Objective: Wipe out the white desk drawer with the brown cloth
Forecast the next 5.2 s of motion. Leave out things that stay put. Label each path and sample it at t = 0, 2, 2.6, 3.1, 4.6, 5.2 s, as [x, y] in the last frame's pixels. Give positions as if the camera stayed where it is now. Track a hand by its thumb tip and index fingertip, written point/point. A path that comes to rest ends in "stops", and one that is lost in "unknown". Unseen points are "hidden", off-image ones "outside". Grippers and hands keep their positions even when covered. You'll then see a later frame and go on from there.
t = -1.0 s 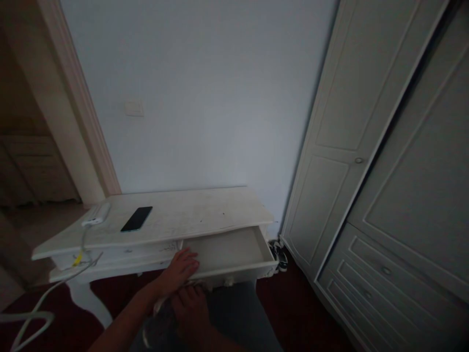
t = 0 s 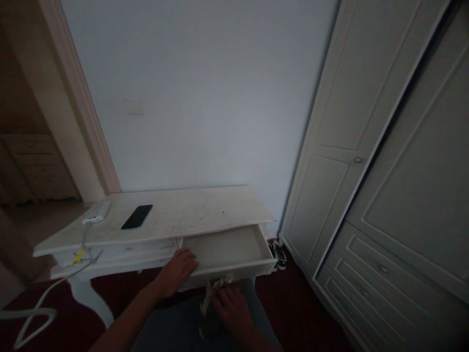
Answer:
brown cloth: [213, 303] hidden [223, 277] [259, 265] [201, 273] [249, 266]

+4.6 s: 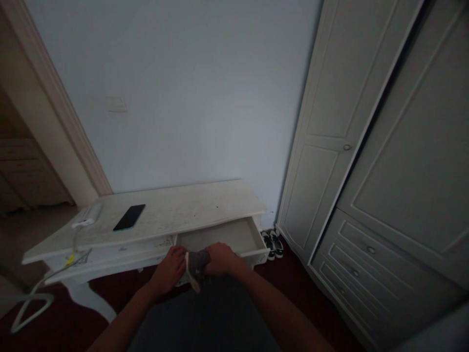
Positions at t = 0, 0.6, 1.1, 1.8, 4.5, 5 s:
brown cloth: [196, 267] [244, 257] [234, 259] [215, 264] [178, 274] [181, 276]
left hand: [189, 260]/[191, 266] [190, 257]/[191, 265] [190, 258]/[190, 266] [191, 257]/[191, 265] [183, 256]/[188, 254] unknown
right hand: [203, 272]/[204, 263] [250, 261]/[246, 255] [239, 265]/[236, 256] [219, 269]/[221, 258] [181, 288]/[183, 260] [185, 291]/[185, 258]

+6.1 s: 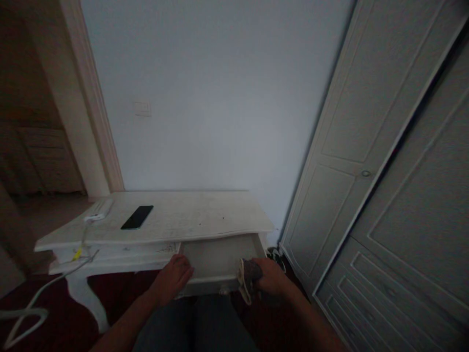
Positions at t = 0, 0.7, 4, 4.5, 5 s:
brown cloth: [249, 279] [249, 276] [173, 292] [187, 290] [171, 321]
left hand: [192, 268]/[192, 276] [191, 267]/[191, 276] [173, 247]/[184, 252] [189, 270]/[193, 269] [192, 270]/[189, 275]
right hand: [253, 283]/[251, 273] [252, 283]/[251, 273] [155, 315]/[163, 282] [187, 300]/[190, 284] [175, 328]/[173, 311]

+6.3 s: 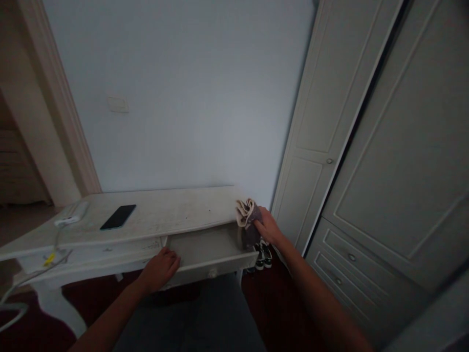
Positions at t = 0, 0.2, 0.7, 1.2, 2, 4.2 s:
brown cloth: [248, 222] [251, 213] [243, 250] [238, 261] [229, 266] [239, 263]
right hand: [251, 216]/[249, 216] [260, 195]/[252, 196] [240, 220]/[242, 212] [236, 275]/[229, 250] [226, 278]/[221, 255] [220, 248]/[226, 240]

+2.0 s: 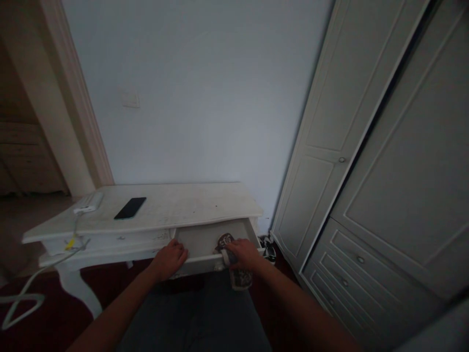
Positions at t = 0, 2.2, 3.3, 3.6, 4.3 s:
brown cloth: [234, 261] [244, 259] [234, 249] [242, 236] [234, 262]
right hand: [231, 273]/[227, 250] [227, 244]/[232, 236] [235, 263]/[231, 244] [251, 244]/[248, 232] [235, 282]/[234, 264]

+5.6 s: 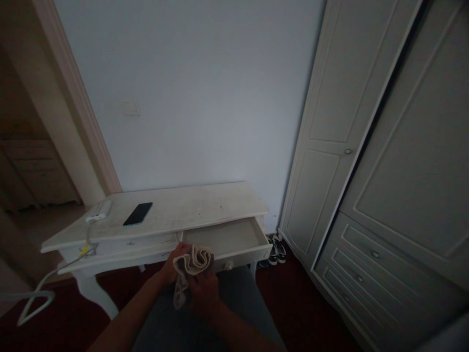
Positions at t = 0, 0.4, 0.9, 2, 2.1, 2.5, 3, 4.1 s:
brown cloth: [191, 270] [203, 273] [181, 293] [265, 261] [265, 260] [266, 258] [241, 251] [229, 251]
white desk drawer: hidden [225, 244] [224, 245] [224, 245] [223, 244] [224, 245] hidden [219, 261]
right hand: [181, 293]/[180, 271] [206, 289]/[199, 275] [183, 303]/[178, 290] [263, 269]/[257, 260] unknown

